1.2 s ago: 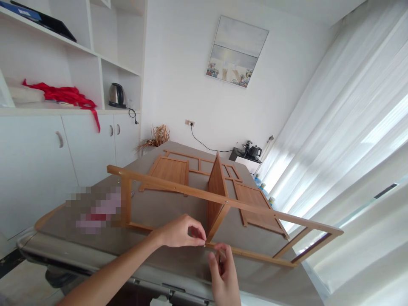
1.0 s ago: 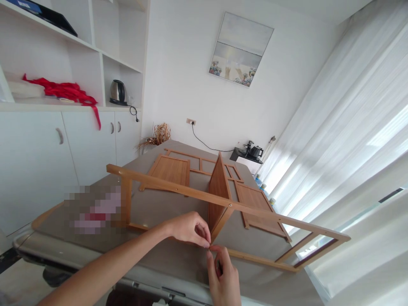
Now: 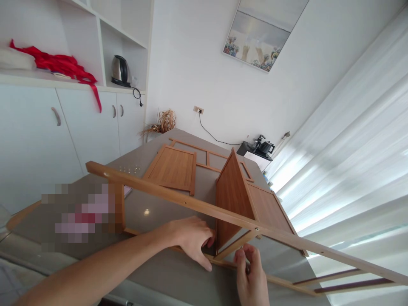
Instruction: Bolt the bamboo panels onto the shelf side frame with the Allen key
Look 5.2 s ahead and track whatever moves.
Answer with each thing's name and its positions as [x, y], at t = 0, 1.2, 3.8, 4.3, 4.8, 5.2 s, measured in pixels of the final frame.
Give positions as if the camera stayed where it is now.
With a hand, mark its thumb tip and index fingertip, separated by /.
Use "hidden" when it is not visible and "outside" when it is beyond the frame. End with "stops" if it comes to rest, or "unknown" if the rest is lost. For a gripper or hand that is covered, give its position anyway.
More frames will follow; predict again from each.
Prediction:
left hand: [208, 270]/[209, 249] [212, 247]/[213, 236] [222, 246]/[218, 235] [220, 247]/[218, 239] [218, 248]/[218, 237] [210, 259]/[216, 238]
right hand: [242, 250]/[241, 251] [233, 257]/[232, 259] unknown

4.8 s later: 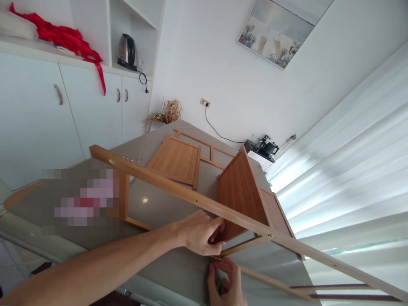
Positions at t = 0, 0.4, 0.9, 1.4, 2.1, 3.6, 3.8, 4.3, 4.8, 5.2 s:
left hand: [220, 247]/[220, 235] [211, 257]/[218, 236] [207, 262]/[208, 243] [207, 260]/[210, 244] [208, 262]/[211, 242] [216, 248]/[213, 237] [216, 249]/[214, 237] [215, 249]/[214, 235] [207, 253]/[206, 248] [207, 256]/[214, 252]
right hand: [213, 265]/[220, 262] [212, 266]/[217, 256] [213, 266]/[212, 268] [214, 267]/[212, 262] [215, 266]/[213, 267] [213, 270]/[214, 270] [212, 270]/[213, 268] [214, 268]/[216, 277] [215, 266]/[218, 254] [217, 264]/[218, 254]

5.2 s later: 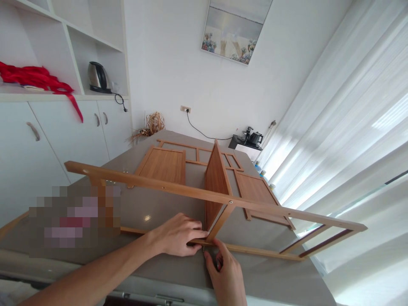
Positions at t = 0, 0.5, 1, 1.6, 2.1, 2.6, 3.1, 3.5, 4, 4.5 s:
left hand: [199, 244]/[206, 239] [203, 245]/[208, 240] [201, 245]/[208, 241] [201, 247]/[208, 239] [203, 243]/[207, 243] [201, 248]/[207, 244] [203, 252]/[207, 243] [204, 251]/[207, 243] stops
right hand: [208, 249]/[211, 242] [208, 252]/[213, 243] [207, 253]/[210, 261] [209, 255]/[206, 253] [209, 256]/[206, 252] [209, 254]/[207, 250] [211, 261]/[215, 257] [218, 264]/[213, 272] [214, 264]/[209, 263] [215, 260]/[208, 262]

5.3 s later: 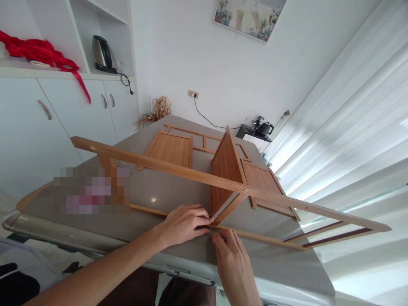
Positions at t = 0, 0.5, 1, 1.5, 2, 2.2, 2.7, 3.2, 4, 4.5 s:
right hand: [222, 241]/[214, 242] [217, 240]/[211, 240] [216, 240]/[210, 238] [215, 241]/[211, 239] [214, 240]/[210, 237] [214, 240]/[211, 238] [216, 241]/[212, 239] [215, 241]/[211, 240] [218, 245]/[206, 238] [221, 244]/[208, 238]

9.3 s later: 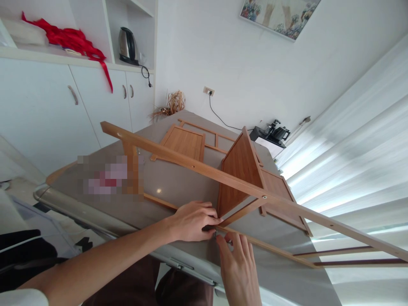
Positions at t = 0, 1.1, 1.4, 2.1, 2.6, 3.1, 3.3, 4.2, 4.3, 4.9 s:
small metal Allen key: [217, 235] [220, 239] [222, 243] [220, 238] stops
right hand: [226, 247]/[217, 241] [226, 248]/[221, 245] [228, 244]/[228, 245] [229, 242]/[224, 242] [228, 241]/[221, 242] [225, 240]/[219, 240] [224, 240]/[218, 240] [227, 238]/[222, 245] stops

